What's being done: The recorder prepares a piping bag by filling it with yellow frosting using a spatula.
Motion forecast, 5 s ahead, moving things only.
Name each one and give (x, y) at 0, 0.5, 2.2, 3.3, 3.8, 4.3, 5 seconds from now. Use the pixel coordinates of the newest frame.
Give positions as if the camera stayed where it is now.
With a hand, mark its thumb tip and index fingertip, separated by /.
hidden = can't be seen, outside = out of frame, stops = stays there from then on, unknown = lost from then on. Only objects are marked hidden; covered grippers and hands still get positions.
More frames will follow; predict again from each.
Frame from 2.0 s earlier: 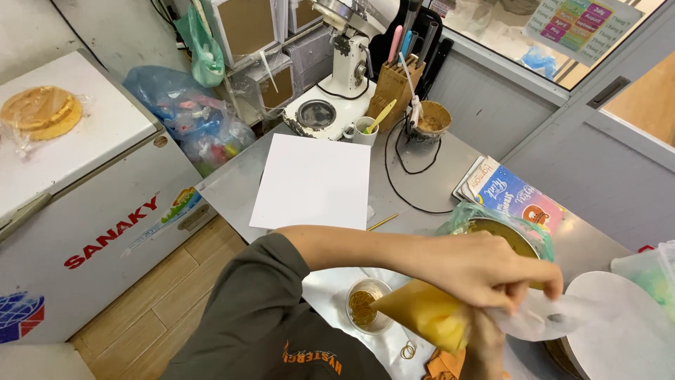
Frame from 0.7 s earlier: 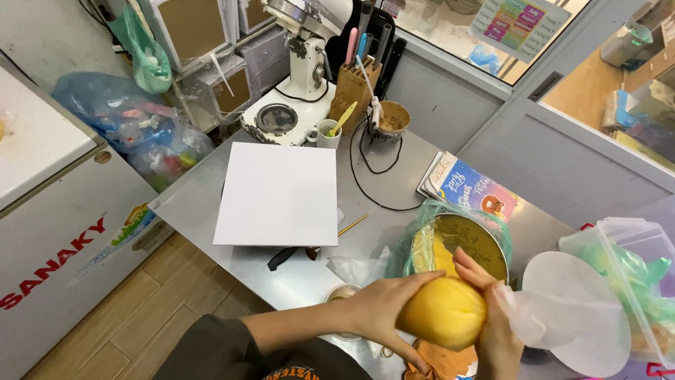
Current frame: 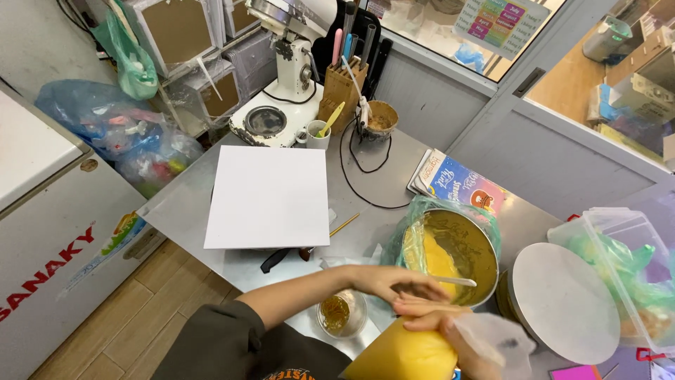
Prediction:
piping bag filled with yellow frosting: (409, 354) (384, 346) (381, 368) (370, 357) (364, 353) (364, 346) (372, 347)
thin rubber band: hidden hidden hidden (385, 341) (405, 330) (386, 334) (387, 338)
left hand: (415, 307)/(451, 295) (418, 298)/(432, 289) (402, 375)/(416, 372) (368, 351)/(379, 357) (370, 345)/(388, 344) (376, 338)/(383, 335) (372, 341)/(383, 342)
right hand: (446, 321)/(409, 326) (403, 300)/(387, 303) outside (384, 343)/(391, 347) (415, 334)/(419, 327) (392, 339)/(396, 330) (390, 339)/(412, 316)

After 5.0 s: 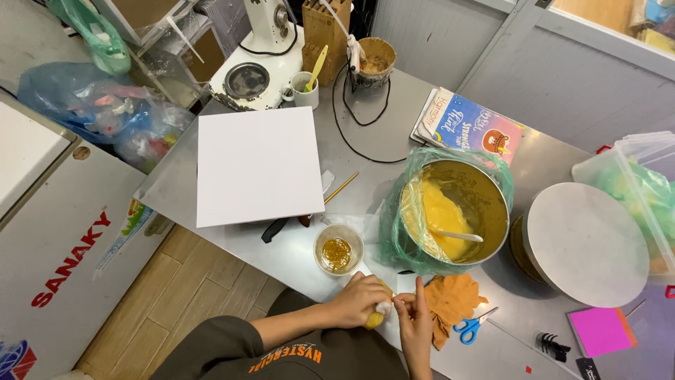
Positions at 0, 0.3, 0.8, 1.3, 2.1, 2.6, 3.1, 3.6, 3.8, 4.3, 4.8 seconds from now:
piping bag filled with yellow frosting: (377, 312) (375, 307) (371, 299) (368, 303) (358, 302) (344, 294) (344, 298) (371, 299) (368, 304) (357, 293) (369, 301)
thin rubber band: (393, 301) (396, 302) (396, 294) (388, 287) hidden hidden hidden hidden hidden hidden hidden
left hand: (376, 307)/(387, 307) (375, 296)/(385, 296) (375, 285)/(386, 286) (379, 287)/(389, 279) (380, 285)/(388, 280) (377, 294)/(385, 295) (355, 310)/(362, 299) (376, 269)/(389, 268) (382, 277)/(387, 268) (379, 280)/(387, 276) (383, 266)/(391, 269)
right hand: (396, 302)/(418, 277) (405, 309)/(400, 309) (404, 302)/(404, 295) (388, 292)/(386, 282) (382, 291)/(382, 289) (367, 300)/(369, 295) (371, 298)/(369, 291) (390, 290)/(392, 287) (384, 296)/(385, 293) (368, 290)/(379, 273) (385, 296)/(387, 289)

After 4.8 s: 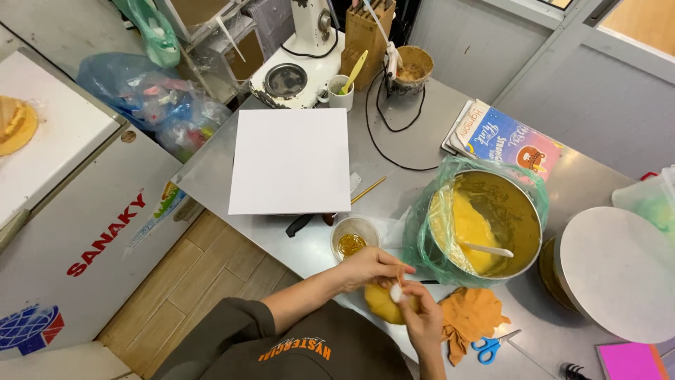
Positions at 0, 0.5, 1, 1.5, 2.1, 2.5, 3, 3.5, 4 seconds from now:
piping bag filled with yellow frosting: (384, 301) (381, 316) (413, 284) (369, 272) (369, 271) (381, 276) (375, 318) (360, 321) (347, 310)
left hand: (400, 267)/(407, 271) (423, 292)/(446, 287) (411, 271)/(429, 255) (379, 246)/(390, 231) (391, 249)/(392, 246) (410, 248)/(410, 249) (422, 291)/(441, 287) (395, 308)/(390, 296) (382, 297)/(387, 287)
right hand: (400, 298)/(402, 291) (424, 297)/(429, 275) (405, 269)/(419, 264) (374, 254)/(382, 251) (379, 264)/(386, 257) (395, 260)/(407, 256) (434, 367)/(426, 338) outside/(412, 334) (401, 295)/(387, 254)

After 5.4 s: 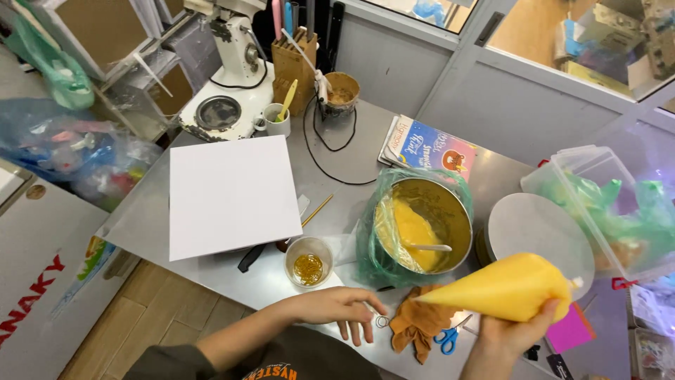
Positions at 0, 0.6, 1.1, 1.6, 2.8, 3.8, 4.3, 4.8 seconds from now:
piping bag filled with yellow frosting: (506, 288) (552, 252) (490, 222) stops
empty clear piping bag: (348, 259) (348, 259) (348, 259) (348, 259) (327, 210) (314, 220) (328, 260) (335, 308)
metal frosting bowl in green plastic bag: (424, 226) (424, 226) (424, 226) (424, 226) (417, 225) (442, 208) stops
left hand: (370, 314)/(383, 317) (338, 296)/(340, 288) (313, 263)/(307, 242) (321, 269)/(318, 250) (333, 188)/(326, 187) (337, 256)/(324, 248) (307, 221)/(306, 231) (312, 316)/(320, 289)
right hand: (559, 304)/(548, 275) (609, 287)/(601, 275) (511, 320)/(507, 311) (406, 299)/(430, 288) (367, 268)/(368, 254) (383, 269)/(384, 243) (363, 295)/(385, 265) (369, 338)/(376, 322)

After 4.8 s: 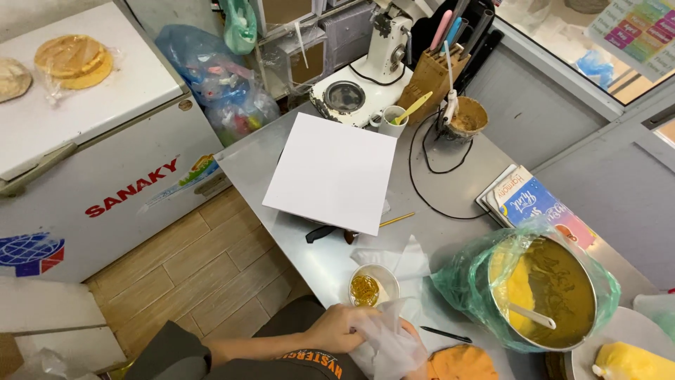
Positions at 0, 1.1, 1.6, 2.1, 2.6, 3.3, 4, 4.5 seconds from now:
empty clear piping bag: (386, 338) (382, 284) (380, 284) (380, 318) (370, 328) (360, 296) (374, 300) (375, 306)
clear plastic cup with yellow residue: (372, 288) (378, 293) (378, 290) (382, 327) (372, 332) (362, 308) (374, 310) (372, 315)
left hand: (364, 334)/(381, 312) (365, 266)/(369, 267) (370, 265)/(365, 264) (378, 283)/(387, 284) (373, 294)/(365, 290) (366, 324)/(367, 319) (368, 294)/(380, 280) (375, 292)/(377, 286)
right hand: (393, 379)/(406, 366) (407, 289)/(402, 281) (401, 284)/(394, 283) (395, 303)/(388, 299) (392, 311)/(384, 309) (377, 315)/(385, 313) (376, 318)/(400, 307) (398, 319)/(403, 307)

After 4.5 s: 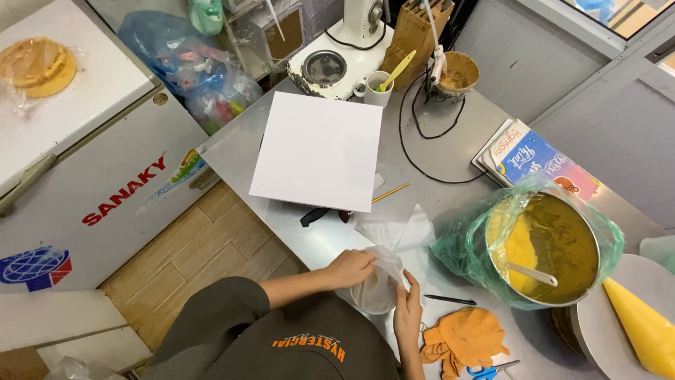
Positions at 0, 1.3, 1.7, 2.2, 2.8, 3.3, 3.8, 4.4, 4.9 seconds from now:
empty clear piping bag: (378, 278) (444, 247) (460, 258) (474, 259) (397, 271) (422, 277) (441, 246) (383, 219) (393, 218)
clear plastic cup with yellow residue: (373, 288) (410, 278) (426, 287) (468, 272) (390, 288) (415, 289) (435, 255) (376, 230) (387, 229)
metal frosting bowl in green plastic bag: (542, 247) (542, 247) (542, 247) (542, 247) (542, 247) (542, 247) (542, 247) (543, 246) (523, 254)
left hand: (376, 265)/(377, 259) (426, 252)/(404, 241) (430, 262)/(432, 261) (441, 326)/(464, 314) (384, 299)/(381, 294) (402, 318)/(419, 310) (404, 297)/(406, 220) (376, 283)/(382, 235) (384, 279)/(390, 214)
right hand: (401, 288)/(405, 276) (422, 283)/(447, 250) (443, 287)/(461, 264) (438, 289)/(498, 270) (385, 320)/(408, 290) (398, 322)/(447, 304) (447, 351)/(502, 322) (547, 332)/(521, 289) (544, 307)/(568, 304)

